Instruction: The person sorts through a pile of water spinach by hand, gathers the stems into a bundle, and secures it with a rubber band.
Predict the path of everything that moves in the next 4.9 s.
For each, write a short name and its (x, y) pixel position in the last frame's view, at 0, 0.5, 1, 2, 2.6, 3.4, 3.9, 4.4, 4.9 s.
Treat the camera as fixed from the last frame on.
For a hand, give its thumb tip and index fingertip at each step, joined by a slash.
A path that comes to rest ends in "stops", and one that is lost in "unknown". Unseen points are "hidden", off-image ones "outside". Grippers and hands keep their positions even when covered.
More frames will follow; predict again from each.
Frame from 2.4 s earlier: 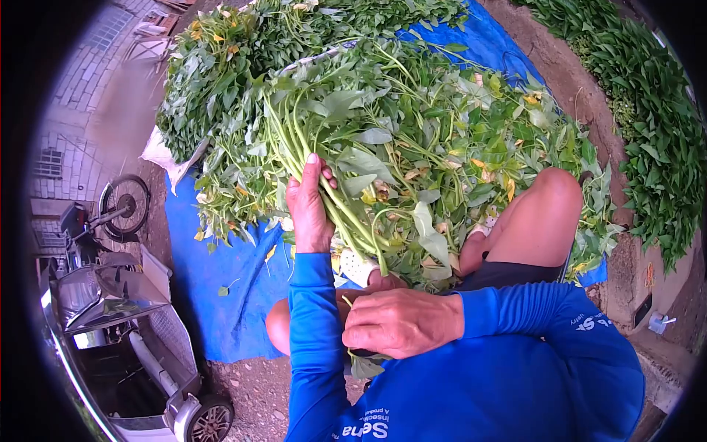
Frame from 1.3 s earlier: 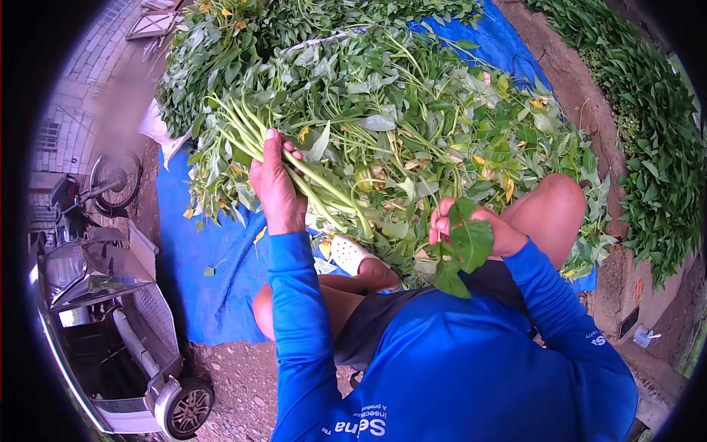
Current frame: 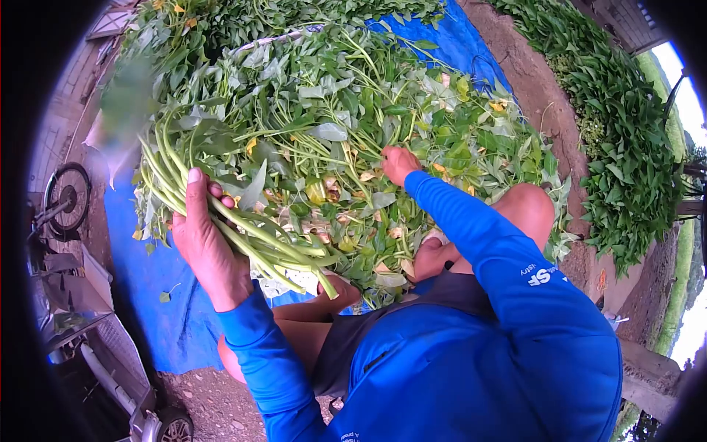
bundle of water spinach stems: (205, 197) (205, 190) (290, 180) (377, 181) (274, 188) (233, 201) (251, 192) (261, 193) (268, 189)
water spinach stem: (365, 141) (374, 100) (329, 140) hidden hidden hidden hidden hidden hidden
water spinach stem: hidden hidden hidden hidden hidden (334, 157) (338, 156) (363, 120) (323, 133)
left hand: (192, 173)/(201, 179) (211, 170)/(219, 173) (325, 183)/(323, 179) (357, 217)/(309, 172) (293, 183)/(295, 192) (251, 197)/(248, 199) (273, 190)/(270, 201) (283, 190)/(277, 192) (290, 189)/(292, 197)
right hand: (385, 164)/(385, 157) (389, 122)/(388, 122) (349, 178)/(341, 156) (379, 174)/(377, 168) (350, 199)/(344, 191) (358, 174)/(363, 174) (363, 159)/(359, 157) (395, 184)/(380, 155) (354, 207)/(350, 188)

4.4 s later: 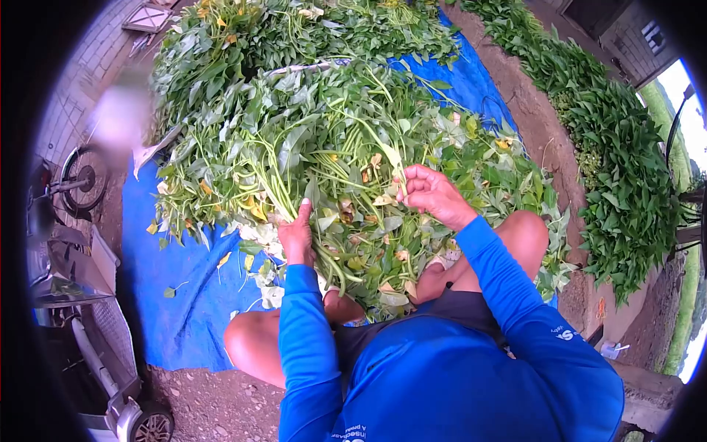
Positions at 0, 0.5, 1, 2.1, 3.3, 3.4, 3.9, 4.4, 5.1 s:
bundle of water spinach stems: (285, 201) (291, 198) (303, 202) (311, 200) (234, 203) (234, 202) (260, 196) (281, 189) (281, 211)
water spinach stem: (381, 144) (347, 153) (326, 232) hidden hidden hidden hidden hidden hidden
water spinach stem: hidden hidden hidden hidden (324, 162) (339, 140) (395, 126) (339, 134) hidden
left hand: (306, 200)/(299, 203) (312, 200)/(312, 209) (324, 203)/(326, 209) (323, 199)/(336, 204) (247, 194)/(253, 205) (250, 192)/(255, 203) (280, 190)/(283, 199) (301, 185)/(309, 194) (297, 210)/(304, 228)
right hand: (405, 199)/(393, 175) (368, 217)/(365, 202) (362, 257)/(363, 249) (359, 233)/(362, 229) (362, 174)/(361, 172) (377, 152)/(375, 154) (428, 163)/(424, 162) (373, 176)/(373, 171) (361, 206)/(362, 207)

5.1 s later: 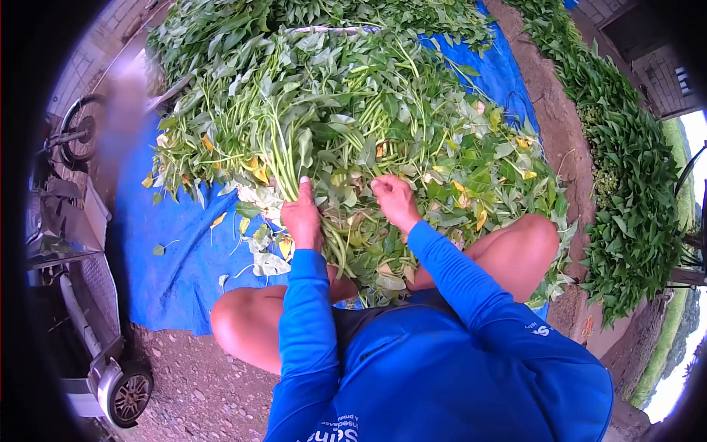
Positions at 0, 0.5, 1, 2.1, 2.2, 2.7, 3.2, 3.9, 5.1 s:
bundle of water spinach stems: (287, 177) (257, 168) (273, 163) (325, 180) (327, 178) (320, 172) (302, 159) (297, 166) (255, 168)
water spinach stem: hidden (356, 140) (423, 120) hidden hidden hidden hidden hidden hidden
green leaf with stalk: hidden hidden hidden hidden hidden (418, 274) (486, 220) hidden hidden
left hand: (305, 178)/(309, 198) (275, 162)/(287, 175) (295, 163)/(306, 173) (353, 183)/(356, 185) (353, 184)/(356, 186) (346, 175)/(351, 180) (330, 158)/(331, 165) (322, 160)/(323, 168) (279, 157)/(282, 157)
right hand: (374, 183)/(375, 183) (380, 170)/(383, 163) (450, 157)/(444, 151) (367, 216)/(378, 218) (363, 232)/(380, 229) (395, 282)/(390, 267) (429, 246)/(414, 229) (382, 262)/(386, 248) (498, 159)/(497, 150)

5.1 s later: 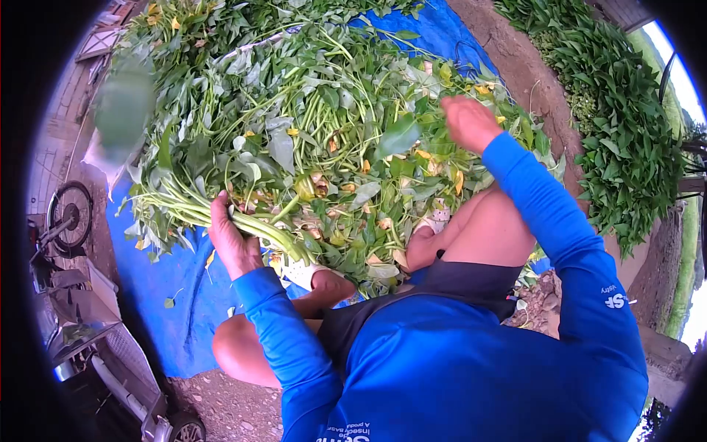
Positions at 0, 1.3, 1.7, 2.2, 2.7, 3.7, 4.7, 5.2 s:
bundle of water spinach stems: (204, 210) (259, 178) (265, 181) (278, 199) (174, 204) (256, 194) (274, 196) (250, 198)
water spinach stem: hidden (427, 76) (383, 59) hidden hidden hidden hidden hidden
water spinach stem: hidden hidden hidden hidden (354, 105) (317, 54) hidden hidden
left hand: (222, 192)/(226, 190) (293, 190)/(296, 194) (296, 182)/(303, 187) (299, 195)/(309, 198) (193, 188)/(203, 203) (282, 196)/(286, 202) (301, 206)/(302, 210) (277, 193)/(277, 201)
right hand: (447, 115)/(443, 105) (446, 103)/(444, 98) (406, 93)/(404, 85) (310, 216)/(307, 215) (360, 136)/(362, 136) (334, 75)/(330, 65) (292, 180)/(300, 186) (298, 140)/(303, 136)

